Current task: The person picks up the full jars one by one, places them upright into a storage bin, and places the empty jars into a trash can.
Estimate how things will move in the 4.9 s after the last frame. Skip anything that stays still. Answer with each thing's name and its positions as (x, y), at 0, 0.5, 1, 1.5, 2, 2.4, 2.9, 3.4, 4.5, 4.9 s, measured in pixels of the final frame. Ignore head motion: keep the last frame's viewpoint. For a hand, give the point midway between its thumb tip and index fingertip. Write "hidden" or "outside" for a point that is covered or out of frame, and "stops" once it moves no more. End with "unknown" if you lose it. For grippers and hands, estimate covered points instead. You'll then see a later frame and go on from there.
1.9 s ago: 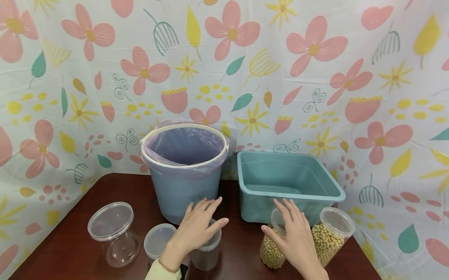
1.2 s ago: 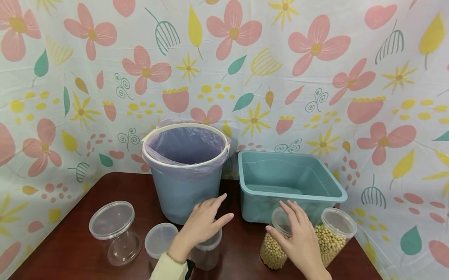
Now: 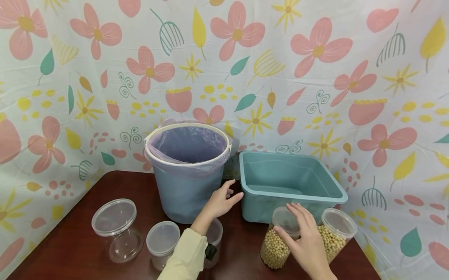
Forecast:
tall clear lidded jar full of soybeans: (332, 238) (332, 238) (332, 238) (332, 238) (332, 238) (332, 238) (332, 238) (332, 238) (320, 234) (319, 223)
left hand: (246, 187) (247, 181) (250, 181) (253, 179) stops
right hand: (288, 215) (288, 216) (290, 216) (292, 217) (300, 219) (321, 218) (341, 222) (344, 222) (346, 217) (352, 209)

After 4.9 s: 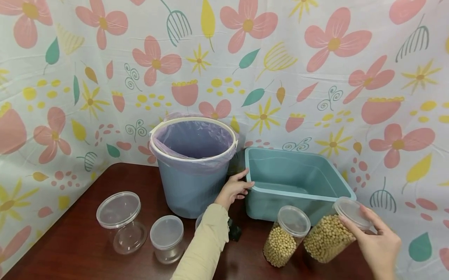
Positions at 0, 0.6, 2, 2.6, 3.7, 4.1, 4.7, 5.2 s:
tall clear lidded jar full of soybeans: (335, 231) (345, 213) (346, 170) (323, 163) (310, 180) (309, 184) stops
right hand: (362, 212) (374, 192) (382, 147) (350, 144) (321, 171) (317, 178) (319, 182) (323, 180)

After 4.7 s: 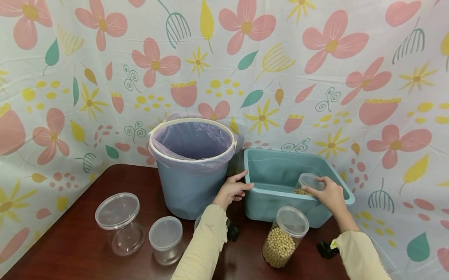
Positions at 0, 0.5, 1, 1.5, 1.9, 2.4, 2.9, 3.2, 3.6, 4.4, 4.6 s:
clear lidded jar of soybeans: (285, 238) (285, 238) (285, 238) (285, 238) (285, 238) (285, 238) (284, 238) (284, 238) (287, 233) (297, 215) (299, 211)
right hand: (318, 183) (321, 181) (312, 186) (306, 199) (300, 208) (295, 217) (293, 222) (294, 221) (300, 218) (315, 199) (318, 193)

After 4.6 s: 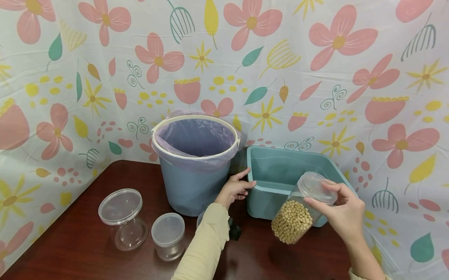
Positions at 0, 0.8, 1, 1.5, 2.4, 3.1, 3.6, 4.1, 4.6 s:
clear lidded jar of soybeans: (302, 210) (313, 180) (312, 173) (307, 164) (293, 169) (286, 177) (282, 180) stops
right hand: (323, 193) (337, 161) (336, 152) (329, 147) (309, 158) (295, 173) (289, 177) (286, 179) (289, 175)

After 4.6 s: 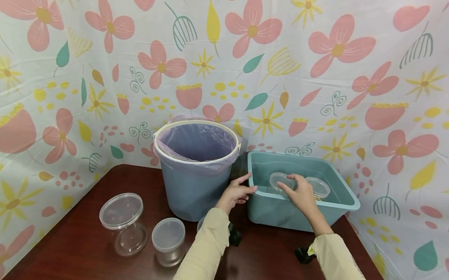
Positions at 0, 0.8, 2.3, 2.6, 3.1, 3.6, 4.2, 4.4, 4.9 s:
left hand: (261, 180) (260, 179) (250, 183) (244, 190) (235, 204) (224, 212) (206, 219) (201, 220) (186, 220)
right hand: (289, 180) (289, 179) (270, 168) (264, 163) (255, 158) (253, 150) (246, 144) (245, 143) (241, 143)

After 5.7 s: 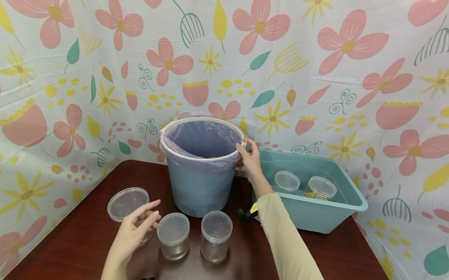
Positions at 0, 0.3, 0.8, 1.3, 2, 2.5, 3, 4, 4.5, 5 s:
large empty clear lidded jar: (130, 212) (130, 212) (130, 212) (130, 212) (130, 212) (130, 212) (136, 216) (135, 209) (131, 195) (129, 178)
left hand: (168, 208) (156, 207) (142, 206) (130, 203) (134, 205) (138, 209) (140, 207) (138, 197) (130, 181) (128, 164)

